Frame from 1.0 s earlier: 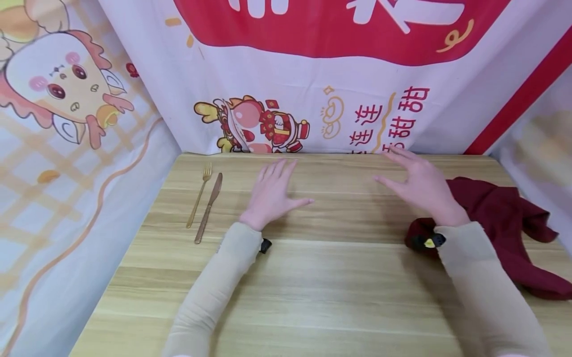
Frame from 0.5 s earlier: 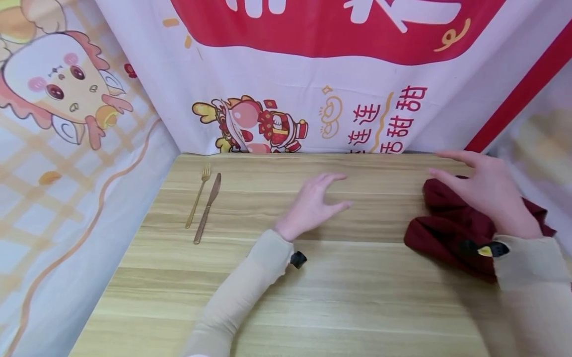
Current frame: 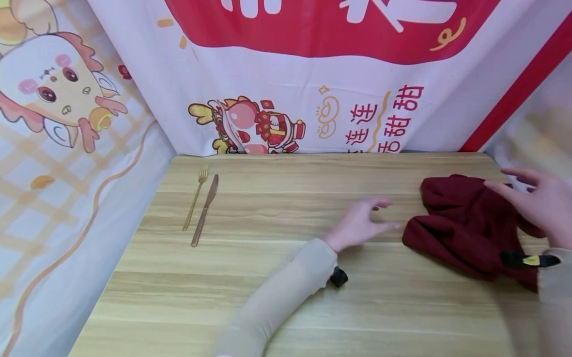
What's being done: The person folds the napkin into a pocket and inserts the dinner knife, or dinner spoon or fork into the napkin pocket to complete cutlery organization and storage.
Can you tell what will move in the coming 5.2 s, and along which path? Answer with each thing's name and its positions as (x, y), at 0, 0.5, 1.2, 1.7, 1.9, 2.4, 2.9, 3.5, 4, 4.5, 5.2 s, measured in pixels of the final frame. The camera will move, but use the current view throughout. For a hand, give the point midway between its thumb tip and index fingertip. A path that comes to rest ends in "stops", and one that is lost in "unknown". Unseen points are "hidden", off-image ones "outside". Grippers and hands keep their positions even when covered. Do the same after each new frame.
burgundy cloth napkin: (474, 226) (471, 228) (444, 228) (393, 213) (375, 208) (361, 213) (341, 216) (349, 216) (347, 215) (349, 220) (324, 217)
left hand: (391, 213) (415, 228) (369, 203) (312, 196) (291, 193) (262, 223) (260, 211) (322, 252) (319, 254) (316, 244) (246, 172)
right hand: (489, 175) (496, 200) (483, 194) (449, 187) (442, 186) (440, 156) (396, 187) (400, 211) (383, 208) (387, 212) (401, 226)

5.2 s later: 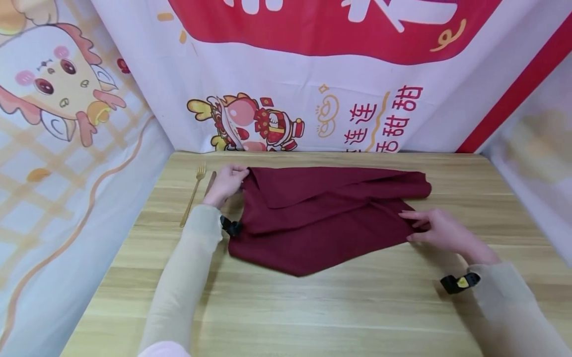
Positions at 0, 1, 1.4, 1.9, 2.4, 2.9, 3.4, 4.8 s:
burgundy cloth napkin: (322, 216) (328, 223) (329, 224) (336, 243) (339, 256) (335, 255) (332, 254) (332, 250)
left hand: (245, 170) (287, 204) (289, 245) (284, 269) (283, 283) (274, 213) (264, 178) (272, 178)
right hand: (398, 226) (373, 219) (371, 222) (385, 265) (384, 242) (367, 234) unknown

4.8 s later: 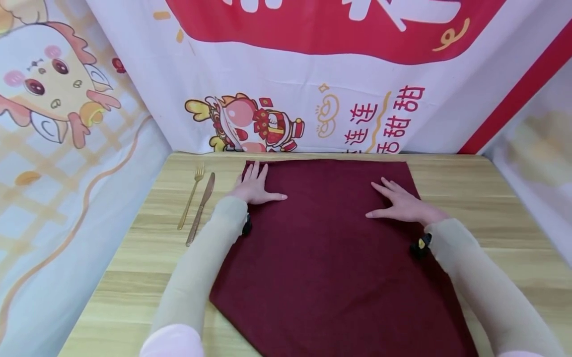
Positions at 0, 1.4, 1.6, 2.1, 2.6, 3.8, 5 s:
left hand: (271, 179) (268, 178) (266, 180) (250, 195) (238, 227) (229, 286) (213, 306)
right hand: (366, 198) (368, 188) (374, 200) (361, 237) unknown

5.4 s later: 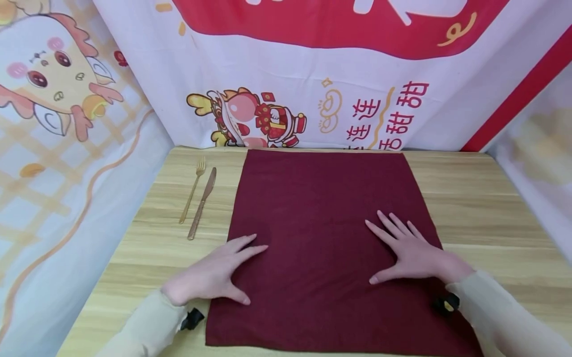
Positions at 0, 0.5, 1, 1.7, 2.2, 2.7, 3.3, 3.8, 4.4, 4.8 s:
left hand: (254, 272) (252, 278) (251, 201) (247, 149) (244, 151) (249, 153) (249, 148) (251, 158) (240, 175) (240, 189)
right hand: (365, 247) (390, 271) (391, 213) (402, 158) (408, 157) (401, 158) (401, 157) (400, 165) (422, 175) (425, 190)

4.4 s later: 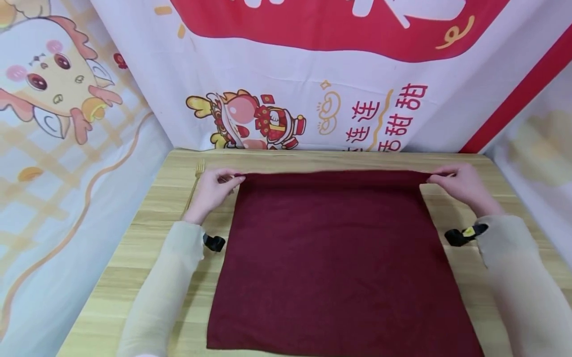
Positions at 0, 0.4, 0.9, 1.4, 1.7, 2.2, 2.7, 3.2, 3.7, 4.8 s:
burgundy cloth napkin: (333, 253) (332, 255) (332, 256) (332, 248) (331, 233) (329, 196) (327, 211) (329, 217) (330, 218) (329, 225)
left hand: (239, 177) (239, 191) (237, 186) (233, 158) (233, 139) (225, 116) (231, 158) (242, 189) (237, 200) (224, 230)
right hand: (421, 177) (424, 192) (427, 190) (428, 165) (424, 150) (436, 127) (422, 163) (418, 192) (413, 203) (444, 241)

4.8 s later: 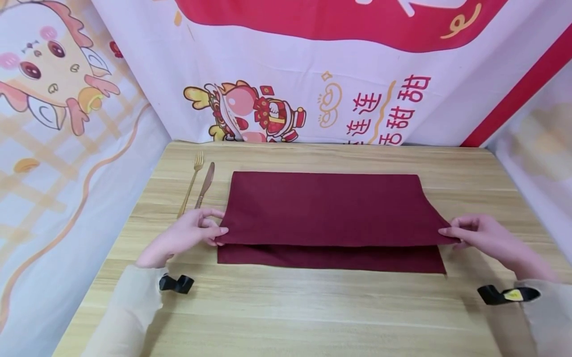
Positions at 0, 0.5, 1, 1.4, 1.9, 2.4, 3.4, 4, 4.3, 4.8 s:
left hand: (223, 223) (222, 240) (222, 245) (221, 238) (218, 191) (232, 166) (237, 175) (228, 172) (227, 171) (252, 159)
right hand: (443, 236) (442, 249) (441, 255) (431, 254) (432, 208) (422, 177) (403, 182) (403, 186) (400, 183) (405, 180)

